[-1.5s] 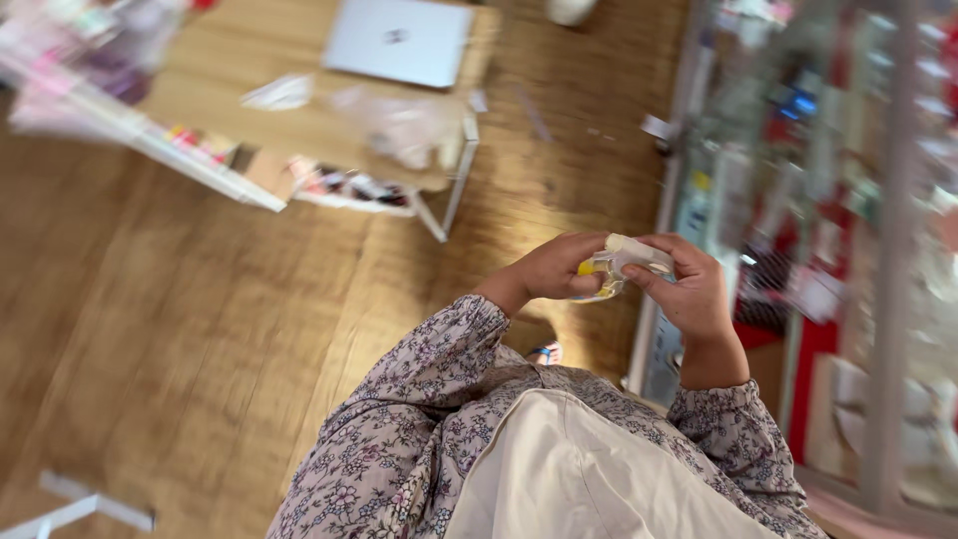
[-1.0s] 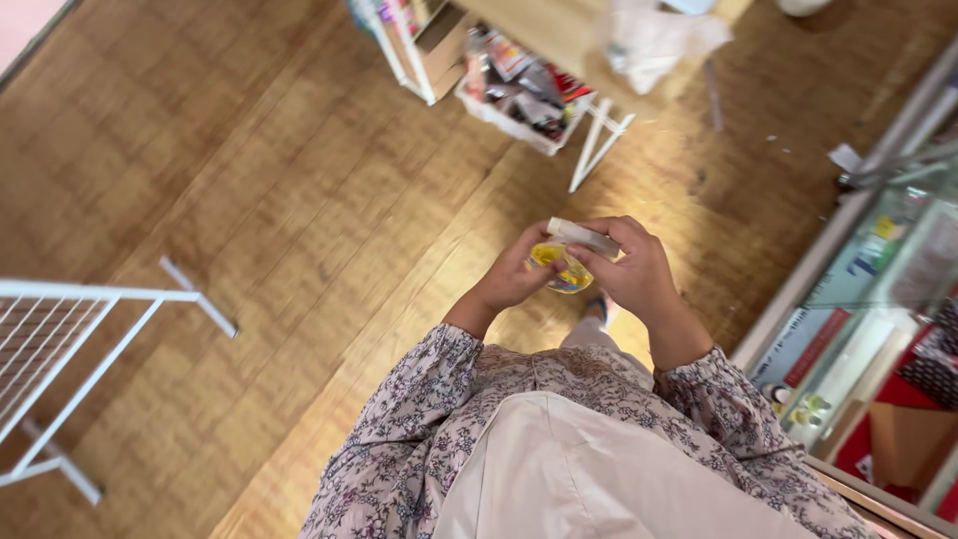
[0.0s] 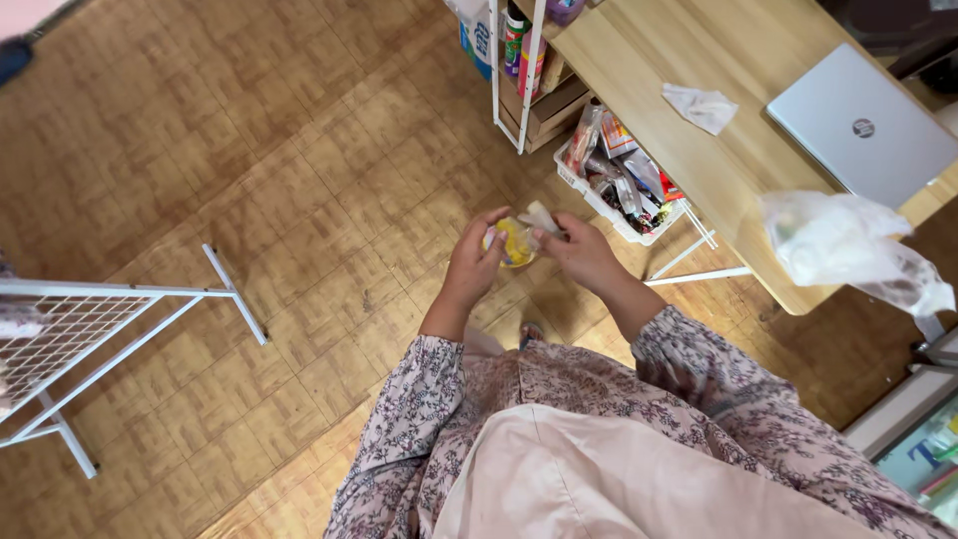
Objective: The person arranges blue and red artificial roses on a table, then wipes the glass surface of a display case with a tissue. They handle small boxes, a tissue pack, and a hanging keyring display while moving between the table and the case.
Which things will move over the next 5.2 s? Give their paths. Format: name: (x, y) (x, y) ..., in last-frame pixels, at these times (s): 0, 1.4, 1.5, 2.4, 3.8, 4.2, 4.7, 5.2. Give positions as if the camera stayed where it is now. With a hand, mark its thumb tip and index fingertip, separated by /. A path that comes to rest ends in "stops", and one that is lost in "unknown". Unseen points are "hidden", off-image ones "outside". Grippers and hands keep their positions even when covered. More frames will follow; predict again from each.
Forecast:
small clear packet with yellow contents: (519, 237) (572, 98) hidden hidden hidden hidden hidden hidden
left hand: (505, 235)/(506, 215) (522, 97)/(530, 88) (523, 96)/(531, 85) (524, 100)/(532, 87) (776, 250)/(794, 283) (885, 412)/(899, 428) outside outside
right hand: (537, 235)/(539, 227) (601, 95)/(606, 89) (599, 79)/(608, 71) (583, 82)/(586, 75) (743, 278)/(803, 279) outside outside outside

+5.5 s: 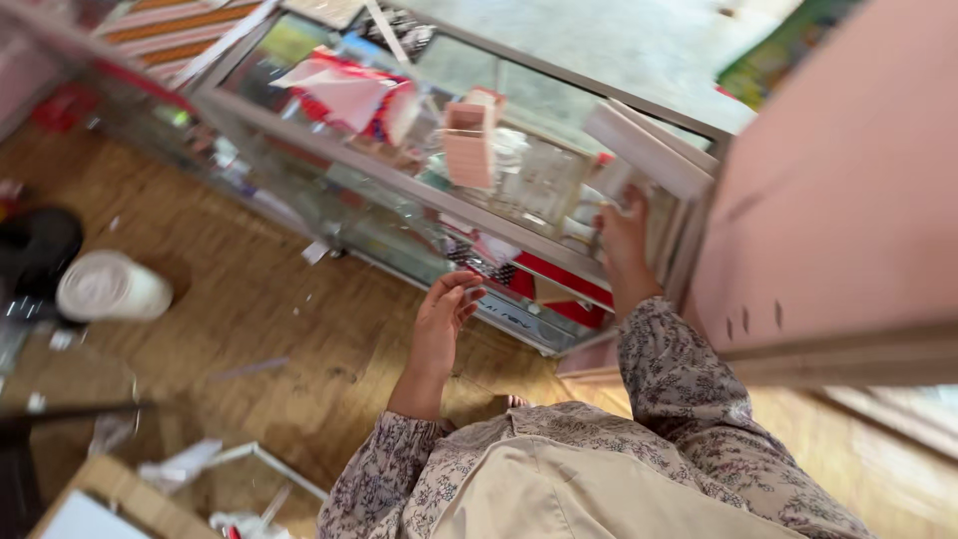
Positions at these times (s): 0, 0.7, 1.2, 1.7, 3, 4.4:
white two-bar bracelet stand: (647, 153) (589, 157) (324, 162) (246, 92) hidden hidden
left hand: (457, 290)/(468, 277) (404, 312)/(413, 298) (285, 313)/(291, 298) (166, 232)/(174, 218) outside outside
right hand: (606, 204)/(627, 184) (551, 199)/(546, 195) (345, 210)/(333, 206) (257, 135)/(265, 135) outside outside

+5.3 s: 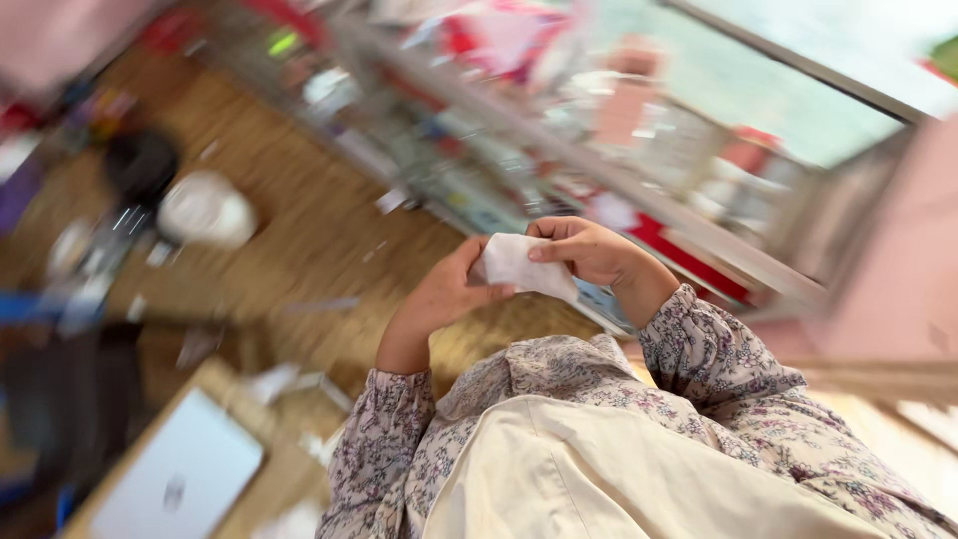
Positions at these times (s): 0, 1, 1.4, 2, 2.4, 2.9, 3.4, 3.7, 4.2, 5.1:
white tissue: (524, 265) (722, 183) (792, 148) (850, 133) (770, 104) (759, 124) (796, 104) (793, 115) (858, 137) (854, 143)
stack of pink boxes in plastic wrap: (626, 99) (626, 99) (626, 99) (626, 99) (626, 99) (626, 99) (615, 104) (630, 93) (648, 82) (648, 83)
left hand: (507, 282)/(503, 255) (637, 164)/(646, 161) (617, 171)/(626, 170) (669, 165)/(678, 164) (659, 169)/(670, 166) (589, 141)/(579, 143) (564, 133)/(569, 129) (608, 138)/(600, 118) (628, 128)/(619, 118) (629, 127)/(617, 119)
right hand: (534, 253)/(530, 252) (700, 183)/(738, 173) (757, 145)/(801, 138) (808, 133)/(856, 126) (734, 122)/(768, 107) (717, 112)/(761, 103) (769, 98)/(787, 95) (753, 124)/(773, 118) (811, 122)/(855, 129) (821, 141)/(872, 143)

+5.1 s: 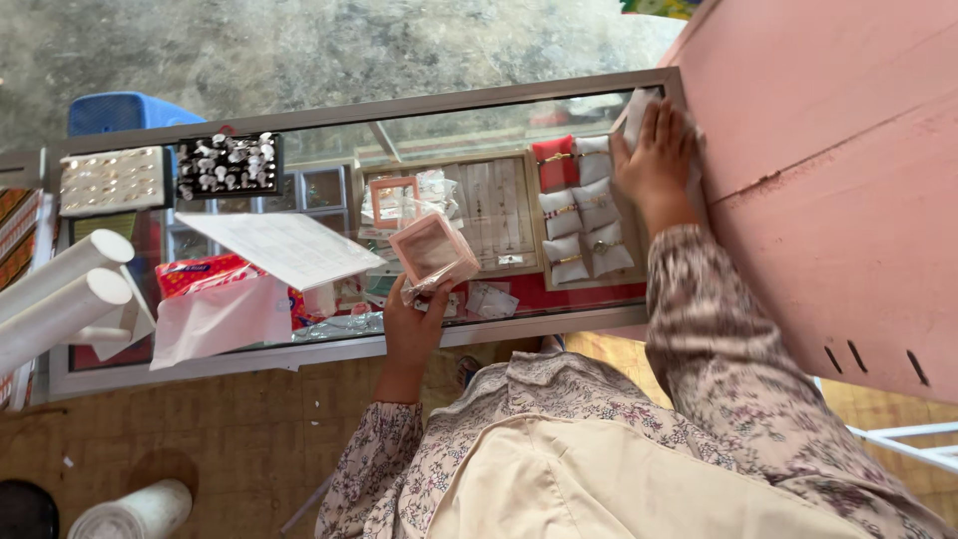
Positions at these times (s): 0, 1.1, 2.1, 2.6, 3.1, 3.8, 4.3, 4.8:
white tissue: (644, 123) (641, 95) (670, 259) (487, 310) (676, 268) (554, 226) (525, 85) (327, 116)
stack of pink boxes in plastic wrap: (433, 253) (432, 253) (433, 248) (430, 247) (432, 245) (432, 249) (435, 257) (425, 301)
left hand: (449, 284)/(431, 271) (446, 286)/(427, 269) (446, 281)/(436, 276) (442, 281)/(432, 277) (443, 279)/(433, 278) (450, 286)/(412, 267) (465, 286)/(401, 239) (461, 331)/(400, 281)
right hand: (616, 136)/(656, 104) (618, 95)/(655, 63) (624, 272)/(668, 233) (456, 346)/(471, 293) (626, 266)/(674, 236) (531, 253)/(538, 214) (499, 107)/(502, 68) (332, 160)/(302, 137)

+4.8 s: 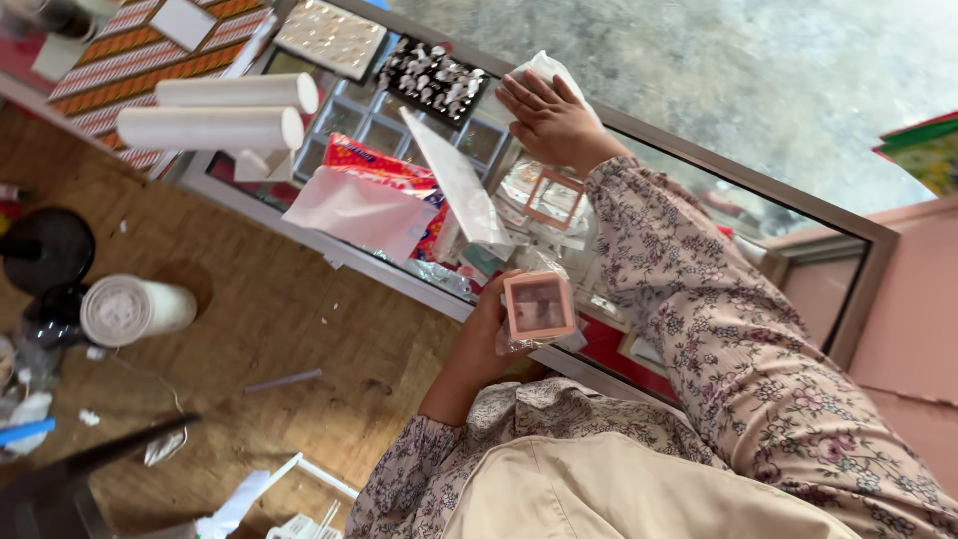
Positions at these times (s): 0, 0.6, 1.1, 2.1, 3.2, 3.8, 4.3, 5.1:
white tissue: (545, 87) (587, 164) (754, 207) (837, 227) (614, 327) (595, 324) stops
stack of pink boxes in plastic wrap: (537, 305) (537, 307) (535, 305) (547, 289) (468, 328) (302, 336) (305, 340) (350, 248)
red Jolly tissue pack: (374, 198) (374, 198) (374, 198) (374, 198) (374, 198) (374, 198) (361, 206) (278, 324)
left hand: (543, 348)/(519, 271) (549, 339)/(522, 274) (547, 340)/(522, 276) (551, 321)/(526, 262) (482, 346)/(463, 278) (358, 342)/(315, 293) (359, 346)/(300, 309) (380, 293)/(331, 272)
right hand: (517, 125)/(502, 90) (559, 209)/(540, 173) (702, 217)/(724, 191) (821, 226)/(857, 204) (580, 344)/(589, 299) (515, 315)/(521, 295) (422, 232)/(432, 243) (447, 301)/(431, 306)

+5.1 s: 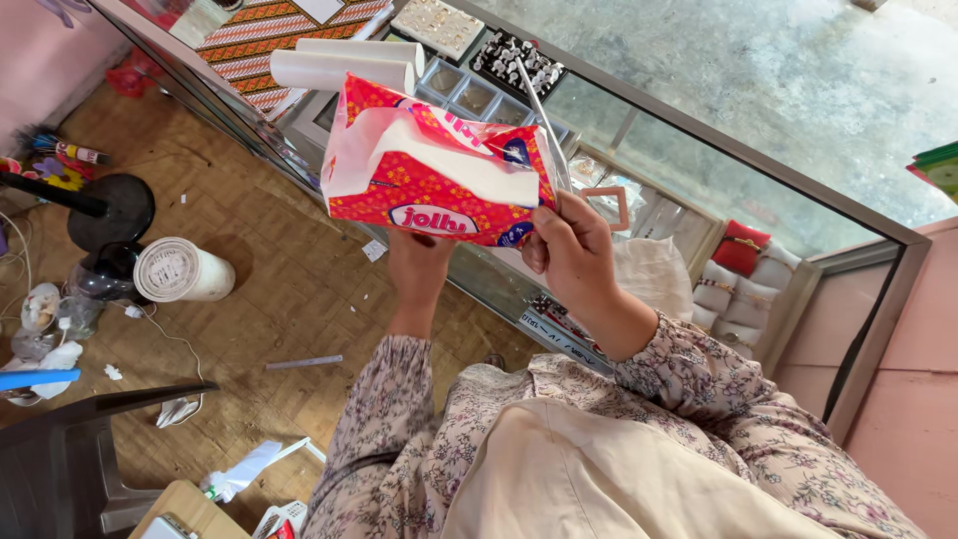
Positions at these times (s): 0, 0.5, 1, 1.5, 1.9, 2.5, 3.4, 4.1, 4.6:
stack of pink boxes in plastic wrap: (448, 180) (475, 139) (475, 163) stops
red Jolly tissue pack: (437, 172) (461, 203) (435, 265) (303, 384) outside outside outside hidden hidden
left hand: (459, 232)/(419, 208) (482, 212)/(466, 191) (474, 214)/(465, 194) (322, 395)/(319, 378) outside outside outside (495, 280)/(491, 254) (528, 234)/(533, 206)
right hand: (543, 212)/(528, 216) (563, 245)/(550, 250) (533, 279)/(521, 285) (411, 341)/(409, 352) (255, 513)/(261, 524) outside (269, 451)/(267, 456) (574, 277)/(569, 274) (601, 242)/(610, 181)

